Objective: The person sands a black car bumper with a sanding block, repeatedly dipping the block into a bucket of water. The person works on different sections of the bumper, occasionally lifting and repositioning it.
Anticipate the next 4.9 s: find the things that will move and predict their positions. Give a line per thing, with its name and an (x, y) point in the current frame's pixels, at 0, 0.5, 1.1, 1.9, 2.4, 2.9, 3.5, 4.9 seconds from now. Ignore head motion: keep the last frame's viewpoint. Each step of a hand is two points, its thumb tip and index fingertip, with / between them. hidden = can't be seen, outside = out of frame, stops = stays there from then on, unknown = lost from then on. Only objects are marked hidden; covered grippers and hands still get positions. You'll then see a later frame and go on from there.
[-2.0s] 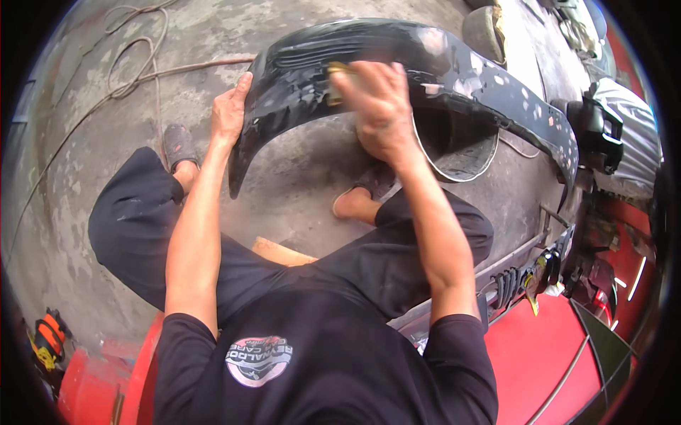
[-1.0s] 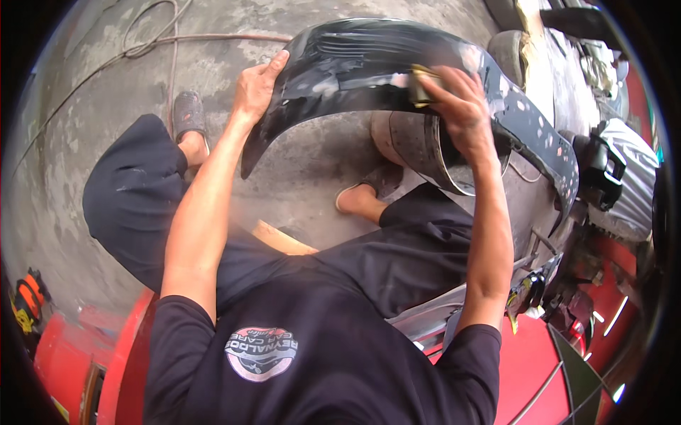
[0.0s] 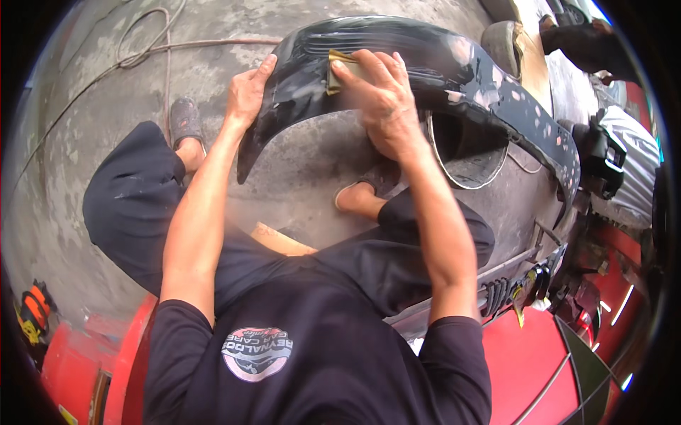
sanding block wrapped in yellow sandpaper: (342, 72) (386, 77) (488, 79) (458, 56) (458, 59) (453, 55) (414, 70) (408, 86)
black car bumper with filler spots: (458, 74) (462, 75) (465, 85) (439, 63) (436, 65) (446, 74) (462, 77) (460, 73)
left hand: (274, 56)/(268, 83) (273, 61)/(267, 84) (263, 66)/(258, 94) (434, 135)/(442, 94) (303, 141)/(287, 98) (298, 137)/(274, 63) (348, 37)/(323, 23) (347, 34)/(309, 46)
right hand: (363, 89)/(335, 67) (402, 93)/(382, 67) (485, 84)/(495, 69) (450, 64)/(465, 49) (453, 66)/(467, 49) (444, 66)/(458, 48) (408, 88)/(417, 62) (423, 103)/(406, 81)

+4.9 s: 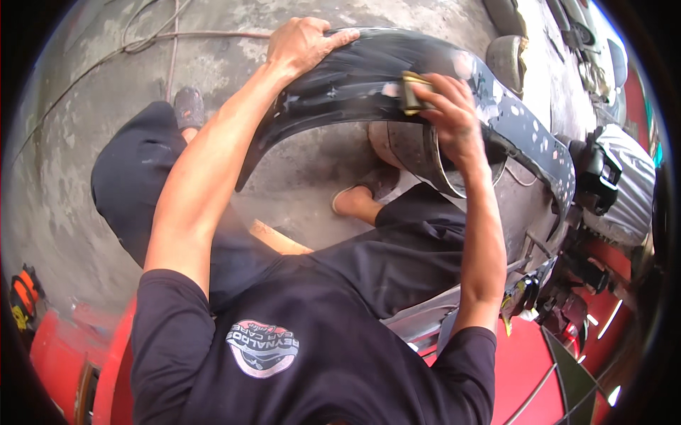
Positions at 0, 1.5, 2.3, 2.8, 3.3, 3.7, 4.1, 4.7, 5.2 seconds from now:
sanding block wrapped in yellow sandpaper: (415, 93) (424, 95) (407, 99) (339, 101) (383, 104) (386, 97) (421, 96) (353, 97) (401, 104)
right hand: (429, 111)/(414, 89) (433, 114)/(422, 91) (420, 118)/(405, 94) (361, 119)/(338, 99) (402, 120)/(385, 99) (406, 115)/(389, 97) (431, 113)/(419, 87) (379, 114)/(360, 92) (416, 121)/(402, 99)

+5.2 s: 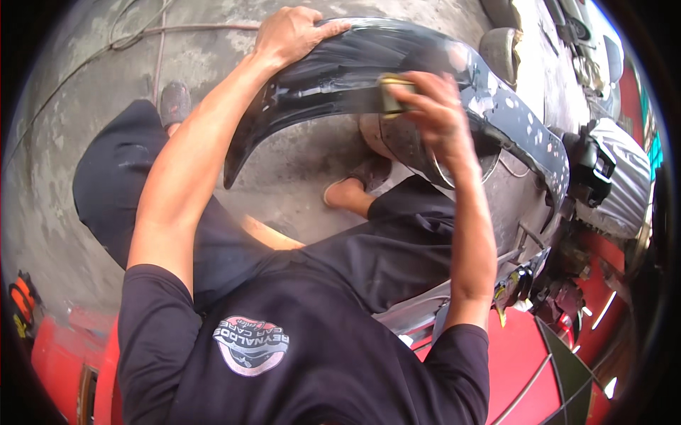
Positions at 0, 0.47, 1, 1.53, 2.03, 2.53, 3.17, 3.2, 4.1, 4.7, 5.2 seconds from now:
sanding block wrapped in yellow sandpaper: (395, 95) (414, 94) (344, 85) (400, 88) (411, 90) (459, 147) hidden hidden (423, 90) (386, 89) (411, 94)
right hand: (410, 113)/(395, 90) (416, 111)/(406, 87) (363, 102)/(343, 85) (411, 104)/(393, 82) (410, 107)/(396, 82) (459, 155)/(459, 137) (413, 145)/(422, 145) (414, 147)/(423, 147) (433, 111)/(421, 84) (407, 107)/(387, 86) (425, 114)/(412, 89)

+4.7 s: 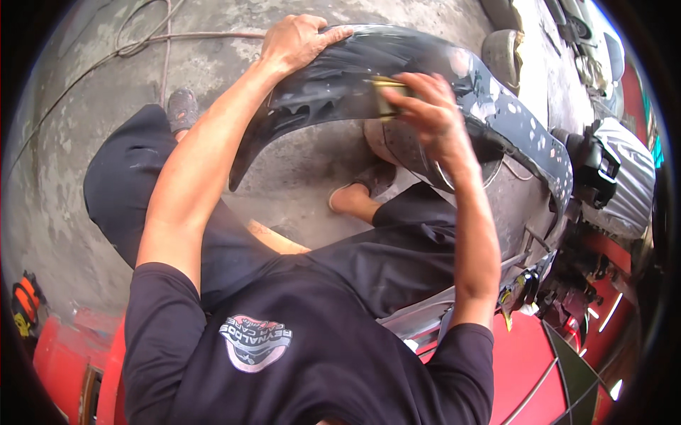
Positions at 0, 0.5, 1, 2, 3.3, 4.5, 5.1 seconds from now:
sanding block wrapped in yellow sandpaper: (387, 97) (413, 101) (375, 92) (372, 93) (324, 102) (346, 95) (440, 133)
black car bumper with filler spots: (459, 87) (458, 86) (457, 86) (458, 88) (457, 88) (453, 85) (438, 84)
left hand: (354, 34)/(321, 40) (357, 33)/(323, 39) (354, 32)/(323, 37) (358, 35)/(328, 38) (353, 29)/(332, 38) (347, 32)/(315, 42) (340, 30)/(304, 39)
right hand: (408, 114)/(388, 94) (426, 121)/(413, 96) (394, 110)/(375, 87) (389, 109)/(371, 88) (355, 123)/(322, 100) (379, 111)/(355, 94) (435, 151)/(444, 130)

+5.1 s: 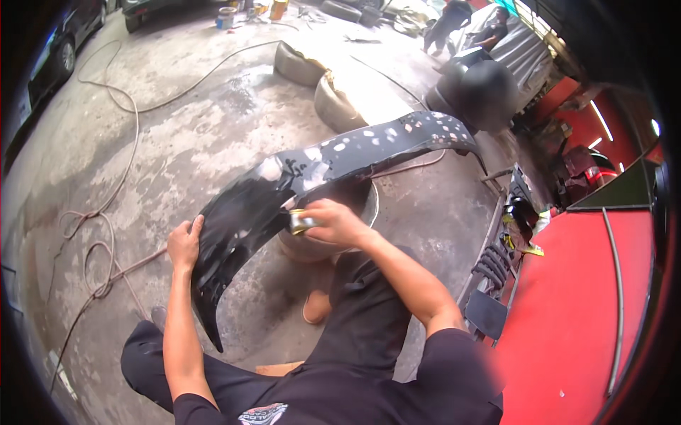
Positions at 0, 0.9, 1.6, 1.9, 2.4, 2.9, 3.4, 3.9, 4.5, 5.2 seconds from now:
sanding block wrapped in yellow sandpaper: (301, 221) hidden (277, 197) (279, 196) (277, 197) (279, 197) (304, 183) (303, 188) (272, 218) (265, 233)
black car bumper with filler spots: (282, 189) (273, 189) (268, 187) (272, 186) (272, 185) (274, 184) (284, 186) (284, 189) (277, 188) (278, 189)
left hand: (200, 216)/(191, 235) (191, 219)/(185, 239) (189, 224)/(185, 239) (191, 222)/(188, 238) (192, 223)/(190, 223) (194, 220)/(191, 234) stops
right hand: (309, 234)/(301, 216) (316, 226)/(314, 216) (287, 209)/(270, 192) (287, 208)/(272, 189) (280, 211)/(270, 191) (283, 210)/(270, 192) (313, 193)/(300, 178) (314, 196)/(298, 183) (291, 224)/(270, 218) (283, 237)/(265, 235)

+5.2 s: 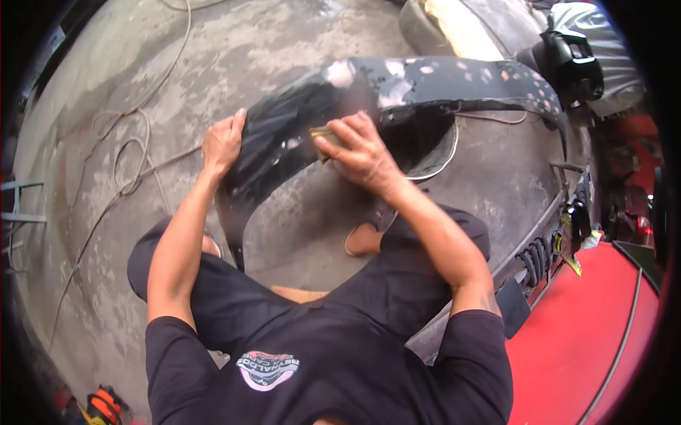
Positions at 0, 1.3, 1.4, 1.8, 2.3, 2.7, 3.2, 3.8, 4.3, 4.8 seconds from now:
sanding block wrapped in yellow sandpaper: (323, 142) (387, 116) (376, 118) (368, 110) (333, 127) (325, 133) (379, 113) (336, 138) (380, 114) (346, 120)
right hand: (345, 152)/(323, 144) (395, 128)/(380, 108) (384, 130)/(369, 110) (382, 123)/(362, 105) (355, 135)/(328, 124) (351, 140)/(322, 127) (389, 125)/(374, 108) (353, 149)/(335, 136) (389, 125)/(371, 109) (361, 131)/(340, 114)

